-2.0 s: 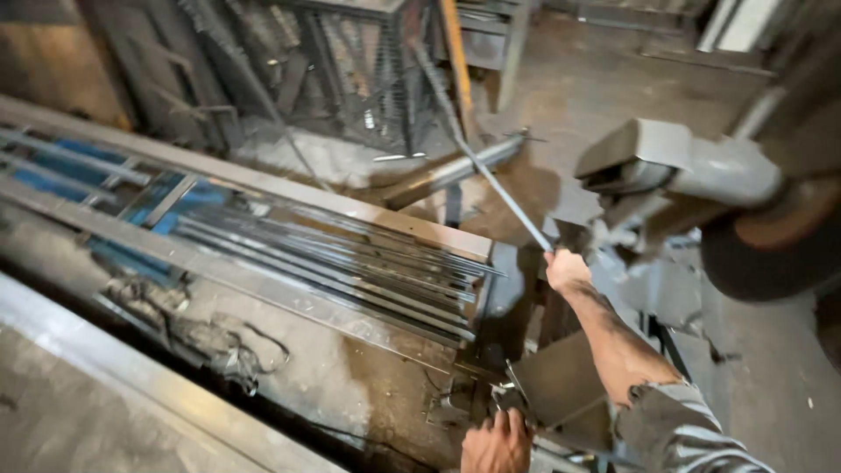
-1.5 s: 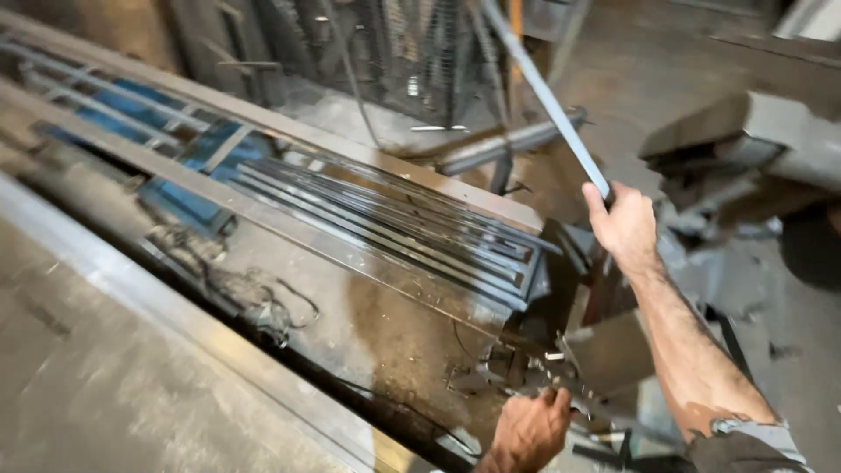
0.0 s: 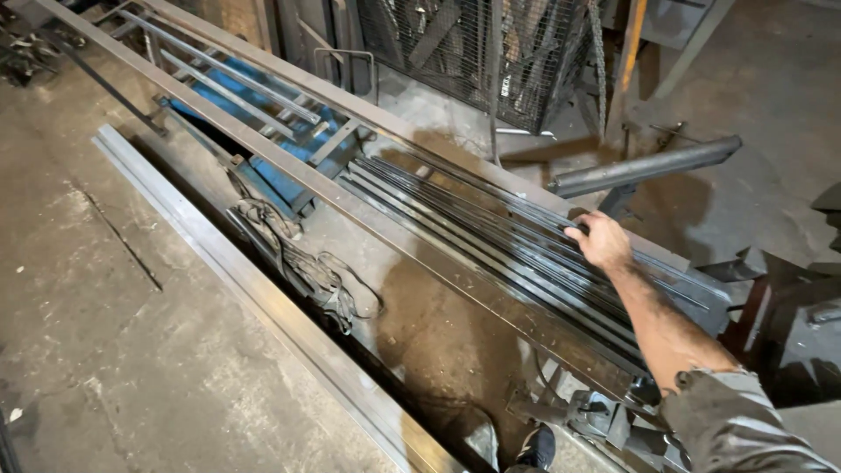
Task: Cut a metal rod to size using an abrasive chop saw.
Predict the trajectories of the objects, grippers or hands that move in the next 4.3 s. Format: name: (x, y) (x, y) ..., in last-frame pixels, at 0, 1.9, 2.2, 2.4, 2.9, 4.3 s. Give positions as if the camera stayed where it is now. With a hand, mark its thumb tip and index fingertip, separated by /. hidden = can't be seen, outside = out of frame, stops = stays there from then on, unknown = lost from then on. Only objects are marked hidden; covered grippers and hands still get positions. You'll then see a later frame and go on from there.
long thin metal rod: hidden (533, 234) (534, 234) (535, 230) (594, 261) (734, 281)
right hand: (565, 230)/(575, 223) (553, 230)/(560, 214) (549, 241)/(555, 236) (550, 243)/(561, 232) (577, 260)/(602, 250) outside

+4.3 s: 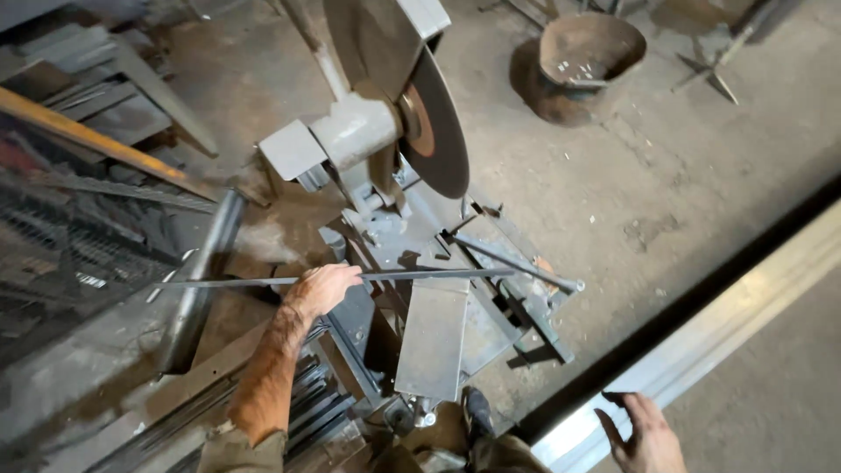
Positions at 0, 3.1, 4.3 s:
long thin metal rod: (335, 277) hidden (327, 256)
right hand: (604, 414)/(611, 395) (522, 364)/(535, 345) (452, 352)/(468, 345)

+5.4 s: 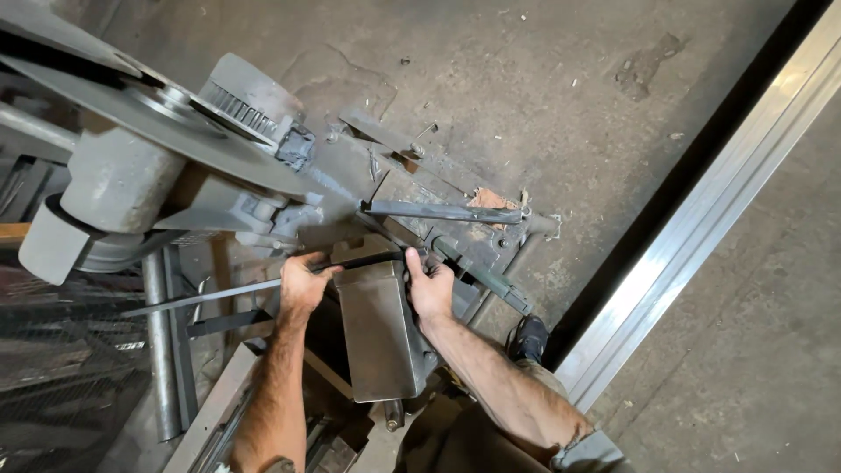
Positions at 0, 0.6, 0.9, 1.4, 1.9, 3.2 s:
left hand: (339, 269)/(324, 259) (340, 272)/(328, 260) (339, 270)/(331, 246) (343, 273)/(342, 239) (342, 276)/(340, 240) (342, 263)/(343, 233)
right hand: (410, 252)/(407, 271) (409, 254)/(403, 270) (411, 253)/(405, 267) (413, 254)/(407, 268) (423, 400)/(435, 382) (416, 400)/(422, 397)

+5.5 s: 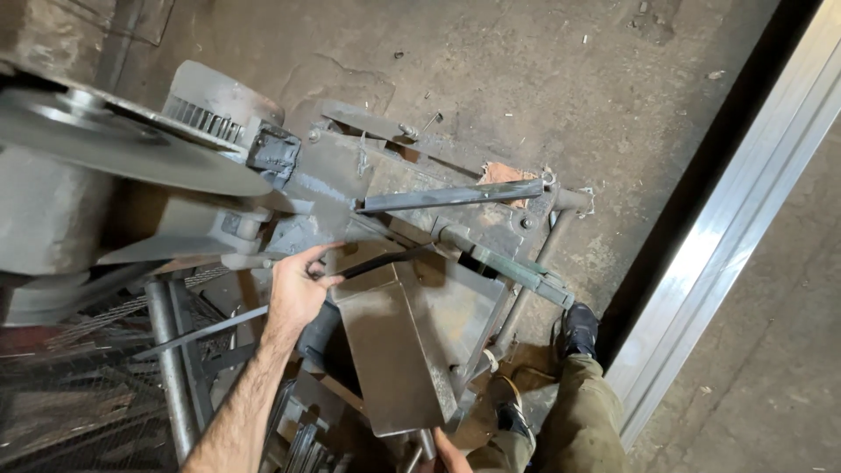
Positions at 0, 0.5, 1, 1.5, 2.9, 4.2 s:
steel vise T-handle: (426, 447) (435, 434) (445, 419) (442, 427) (446, 420) (429, 424)
left hand: (338, 281)/(338, 242) (349, 278)/(347, 244) (348, 277)/(348, 241) (347, 278)/(345, 241) (347, 277)/(343, 237) (353, 264)/(348, 235)
right hand: (434, 424)/(410, 429) (434, 460)/(465, 407) (446, 428)/(451, 409) (467, 413)/(429, 432) (469, 417)/(489, 404) (411, 415)/(453, 406)

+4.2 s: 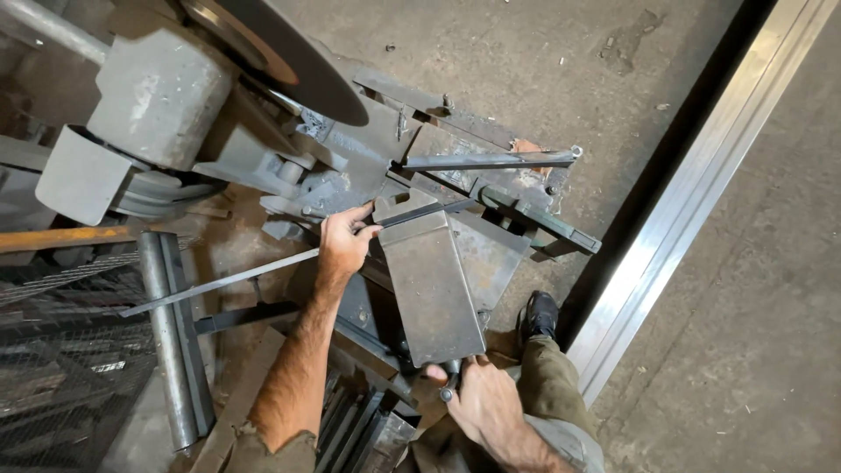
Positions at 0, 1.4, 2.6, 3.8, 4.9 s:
long thin metal rod: (302, 256) (291, 241) stops
steel vise T-handle: (451, 377) (467, 394) (470, 390) (445, 378) (434, 355)
left hand: (377, 228)/(376, 200) (410, 308)/(417, 323) (379, 400)/(385, 390) (357, 388)/(387, 392) (358, 390)/(380, 388)
right hand: (433, 369)/(467, 368) (468, 391)/(496, 382) (517, 395)/(524, 390) (616, 343)/(608, 324) (476, 363)/(490, 365)

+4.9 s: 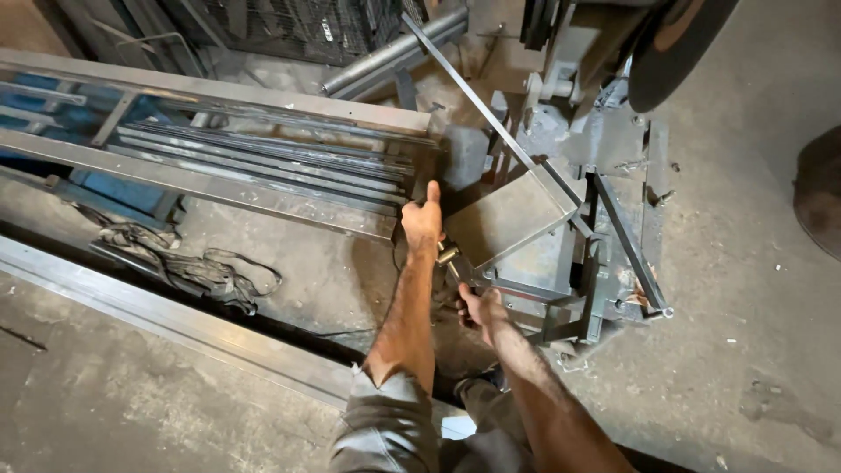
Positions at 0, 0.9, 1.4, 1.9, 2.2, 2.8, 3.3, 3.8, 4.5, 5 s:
short flat metal bar: (628, 240) (628, 240) (670, 227) outside outside (771, 300) (703, 272) (682, 256) (681, 236) (700, 222)
steel vise T-handle: (448, 255) (461, 233) (461, 233) (461, 233) (461, 233) hidden hidden hidden hidden hidden
chop saw head with abrasive disc and lever: (644, 26) (644, 26) (718, 4) outside outside (797, 58) (766, 73) (753, 74) (736, 89) (753, 92)
left hand: (432, 182)/(428, 205) (558, 49)/(536, 41) unknown
right hand: (459, 283)/(460, 296) (620, 373)/(626, 372) (683, 273)/(691, 275) outside/(824, 350) outside/(802, 340) (788, 325)/(763, 300) (713, 291)/(699, 285) (685, 281)/(677, 258) (696, 274)/(694, 247) (744, 243)/(722, 218)

